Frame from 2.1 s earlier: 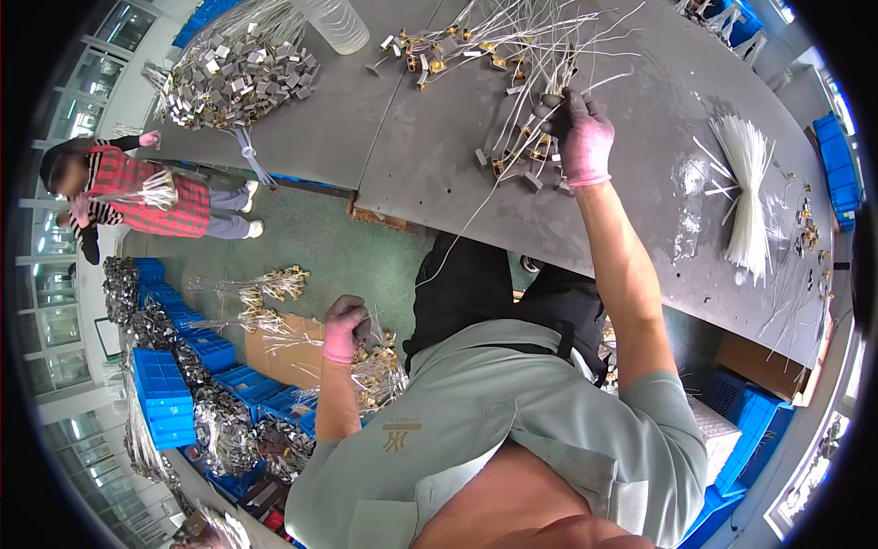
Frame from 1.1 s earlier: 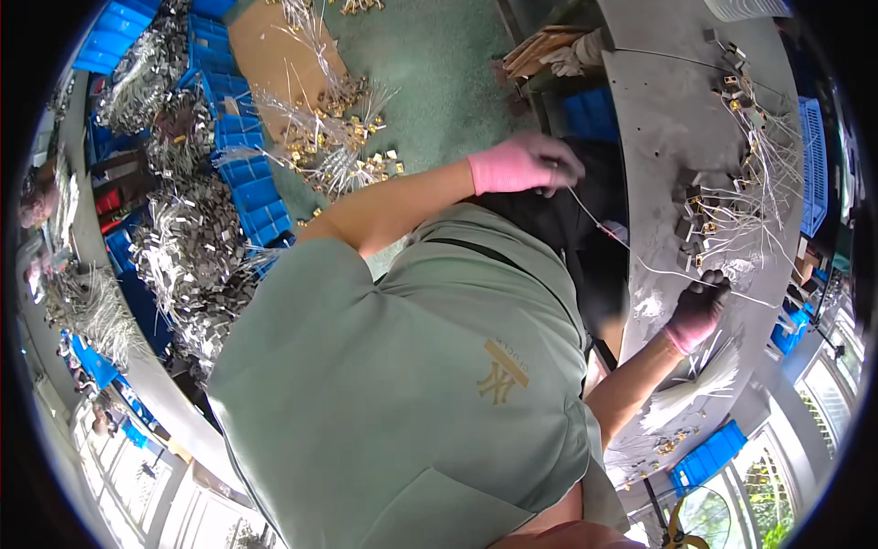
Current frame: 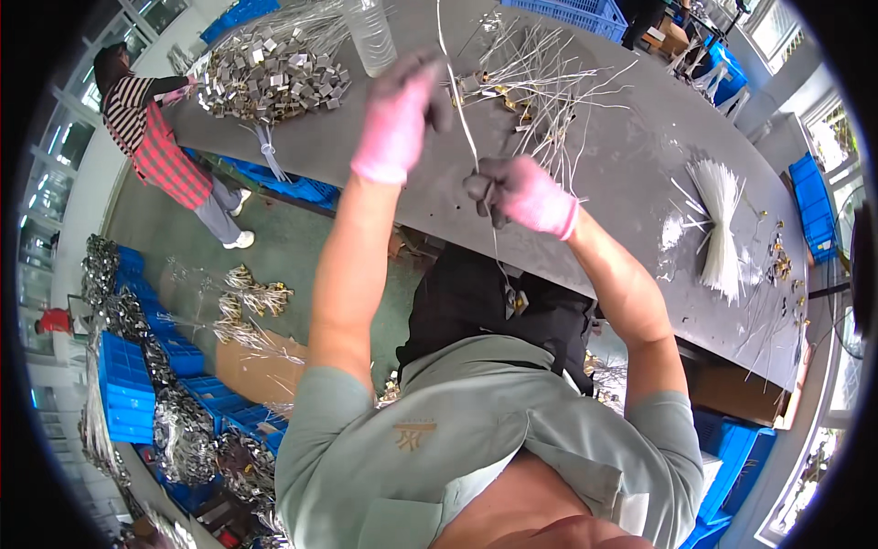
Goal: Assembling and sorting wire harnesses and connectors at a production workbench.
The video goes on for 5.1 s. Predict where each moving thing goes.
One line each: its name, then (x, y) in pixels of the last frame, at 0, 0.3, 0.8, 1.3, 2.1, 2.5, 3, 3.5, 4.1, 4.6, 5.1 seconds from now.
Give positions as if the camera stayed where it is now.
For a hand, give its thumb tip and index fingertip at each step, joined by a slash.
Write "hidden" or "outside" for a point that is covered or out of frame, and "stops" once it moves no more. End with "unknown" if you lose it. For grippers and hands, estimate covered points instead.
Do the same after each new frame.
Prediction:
white wire with brass connector: (473, 155) (464, 121) (446, 123) (556, 141) hidden hidden hidden hidden hidden hidden hidden
blue plastic bin: hidden hidden hidden hidden hidden (460, 244) (433, 251) stops
bundle of clear plastic sleeves: hidden hidden hidden hidden hidden hidden (423, 244) (445, 234) (465, 226) (416, 238) (406, 242)
left hand: (437, 63)/(451, 59) (449, 42)/(461, 50) outside (458, 163)/(460, 161) (491, 200)/(495, 191) (505, 240)/(506, 236) (484, 269)/(485, 277) (478, 207)/(481, 212) (493, 232)/(487, 227) (451, 240)/(450, 237) (444, 258)/(443, 248)
right hand: (471, 186)/(478, 197) (468, 136)/(466, 163) (488, 251)/(480, 266) (585, 160)/(595, 139) (487, 262)/(480, 234) (494, 247)/(482, 224) (486, 248)/(472, 226) (484, 256)/(473, 230) (496, 245)/(486, 221) (475, 262)/(459, 247) (458, 259)/(449, 237)

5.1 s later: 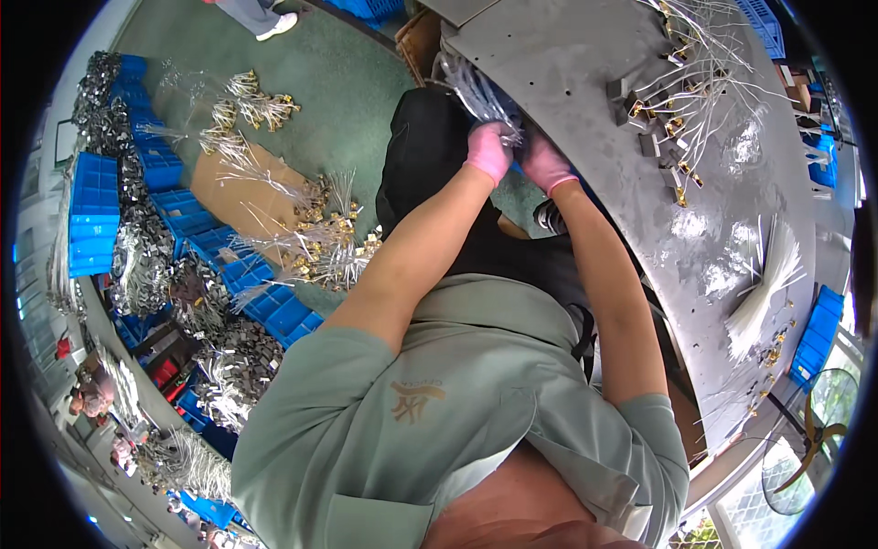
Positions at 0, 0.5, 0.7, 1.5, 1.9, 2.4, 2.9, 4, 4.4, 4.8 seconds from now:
blue plastic bin: (513, 117) (513, 117) (513, 117) (525, 151) (479, 136) hidden hidden hidden hidden hidden
bundle of clear plastic sleeves: (480, 99) (510, 77) (736, 107) (741, 212) (757, 215) (757, 215) (741, 215) (754, 217) stops
clear plastic sleeve: hidden hidden hidden hidden hidden hidden hidden (700, 228) (759, 205) (718, 221)
left hand: (507, 135)/(511, 123) (540, 121)/(537, 121) (684, 133)/(692, 122) (517, 185)/(529, 157) (511, 157)/(522, 145) (531, 135)/(534, 114) (538, 133)/(544, 116) (689, 216)/(677, 206) (731, 216)/(721, 215) (696, 226)/(687, 228)
right hand: (523, 145)/(525, 116) (540, 152)/(547, 105) (664, 143)/(702, 112) (733, 193)/(753, 205) (715, 165)/(731, 150) (760, 232)/(757, 229) (715, 231)/(726, 238) (714, 234)/(722, 221) (737, 230)/(737, 214) (753, 224)/(744, 210)

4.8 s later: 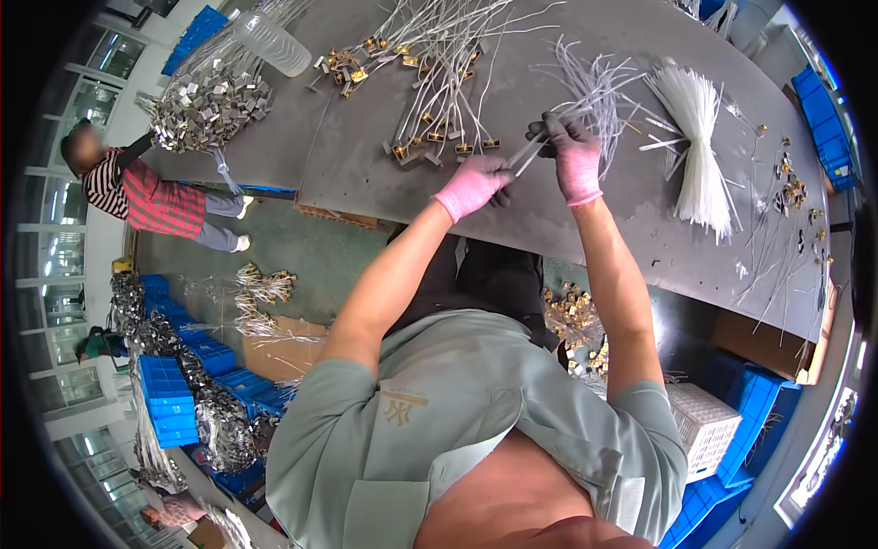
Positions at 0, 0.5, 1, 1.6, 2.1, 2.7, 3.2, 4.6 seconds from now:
clear plastic sleeve: (525, 154) (539, 173) (571, 202) (562, 202) (416, 180) (419, 86) (448, 61) (412, 135)
white wire with brass connector: hidden hidden hidden (406, 79) (381, 154) (359, 180) (370, 164) (414, 109)
left hand: (515, 177)/(513, 185) (415, 155)/(411, 142) (427, 101)/(425, 94) (392, 105)/(396, 102) (336, 227)/(350, 237) (304, 284)/(308, 275) (300, 280)/(304, 280) (384, 132)/(414, 146)
right hand: (552, 120)/(542, 119) (558, 168)/(558, 158) (583, 177)/(584, 171) (570, 167)/(566, 167) (416, 144)/(408, 144) (424, 67)/(418, 68) (452, 51)/(447, 52) (402, 144)/(406, 145)

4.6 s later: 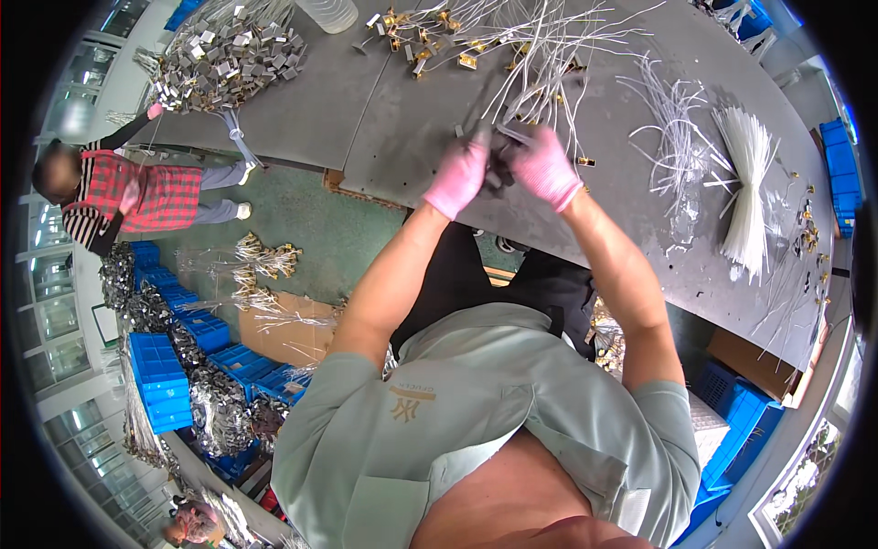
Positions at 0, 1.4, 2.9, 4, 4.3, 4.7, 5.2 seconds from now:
clear plastic sleeve: hidden (646, 149) (619, 23) (440, 115) hidden hidden hidden
white wire with brass connector: hidden hidden (476, 169) (575, 87) (565, 57) hidden hidden
white wire with brass connector: hidden hidden hidden hidden hidden (493, 55) (463, 160)
left hand: (485, 124)/(508, 144) (491, 104)/(490, 100) (383, 278)/(386, 284) (449, 124)/(463, 131) (504, 89)/(483, 64) (469, 81)/(464, 76) (371, 249)/(382, 247)
right hand: (499, 141)/(498, 141) (652, 147)/(643, 146) (605, 56)/(590, 49) (473, 140)/(486, 163) (583, 90)/(571, 93) (635, 189)/(626, 193) (503, 143)/(491, 135)

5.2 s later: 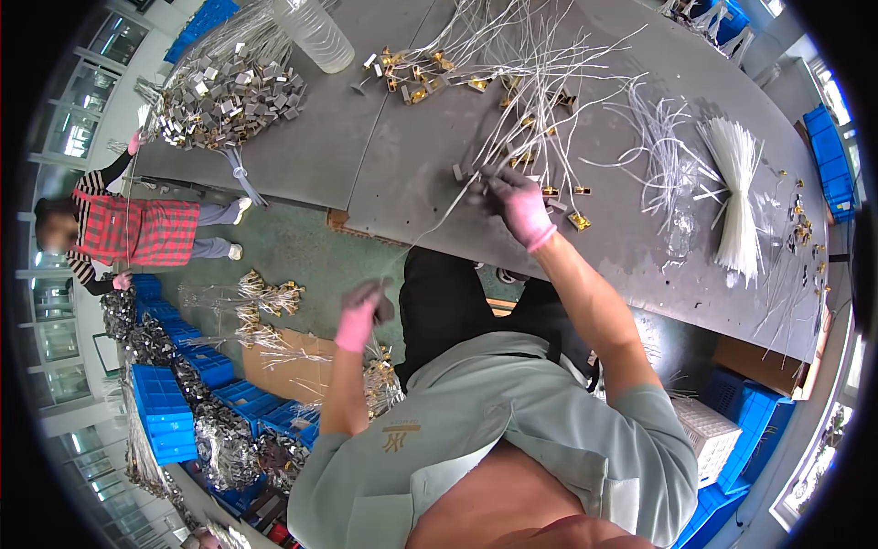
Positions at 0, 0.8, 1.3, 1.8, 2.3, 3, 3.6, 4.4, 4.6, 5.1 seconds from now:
white wire with brass connector: (460, 196) (480, 197) (490, 213) (505, 208) (515, 190) (545, 136) (536, 118) (539, 112) (548, 120) hidden
left hand: (375, 286)/(386, 284) (373, 313)/(381, 299) (387, 309)/(394, 295) (413, 297)/(422, 281) (465, 246)/(480, 250) (536, 166)/(529, 161) (501, 163)/(501, 145) (511, 175)/(504, 160) (508, 177)/(500, 164) (491, 147)/(477, 107)
right hand: (496, 177)/(485, 170) (589, 114)/(579, 106) (625, 124)/(616, 113) (550, 154)/(545, 163) (502, 202)/(507, 214) (525, 188)/(528, 199) (567, 163)/(572, 159) (522, 133)/(517, 141) (559, 136)/(553, 137) (637, 174)/(635, 172)

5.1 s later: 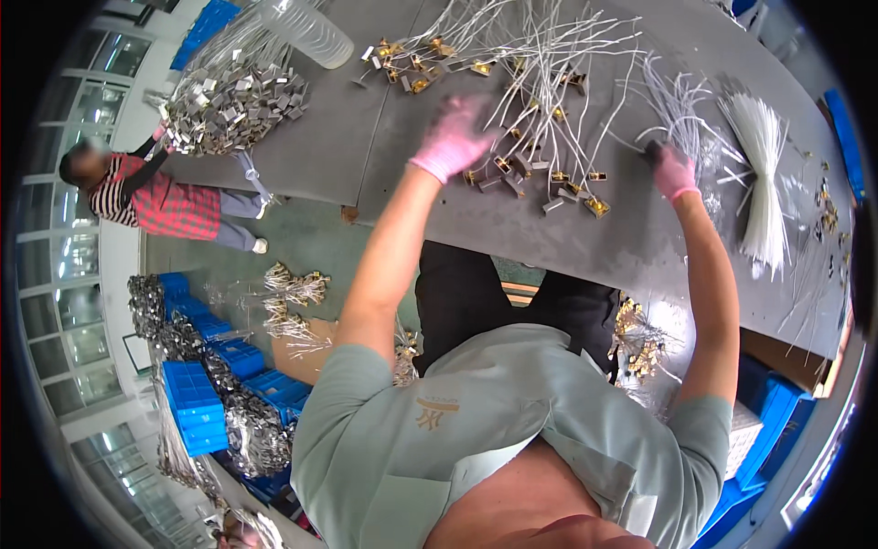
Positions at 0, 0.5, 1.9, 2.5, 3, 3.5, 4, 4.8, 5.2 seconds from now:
white wire with brass connector: hidden (477, 47) (383, 170) (513, 208) (513, 195) (522, 163) (530, 108) (576, 118) (582, 127)
clear plastic sleeve: (645, 137) (655, 172) (560, 179) (630, 93) (532, 189) (495, 192) hidden hidden hidden
left hand: (496, 134)/(478, 93) (460, 98)/(441, 78) (372, 328)/(371, 324) (408, 310)/(407, 312) (437, 258)/(445, 244) (469, 197)/(477, 167) (486, 131)/(479, 113) (537, 211)/(537, 182) (530, 215)/(536, 179)
right hand: (656, 154)/(655, 151) (671, 166)/(666, 156) (572, 164)/(560, 153) (608, 106)/(596, 103) (515, 194)/(523, 206) (488, 199)/(490, 201) (624, 144)/(622, 144) (565, 131)/(552, 142) (584, 135)/(561, 142)

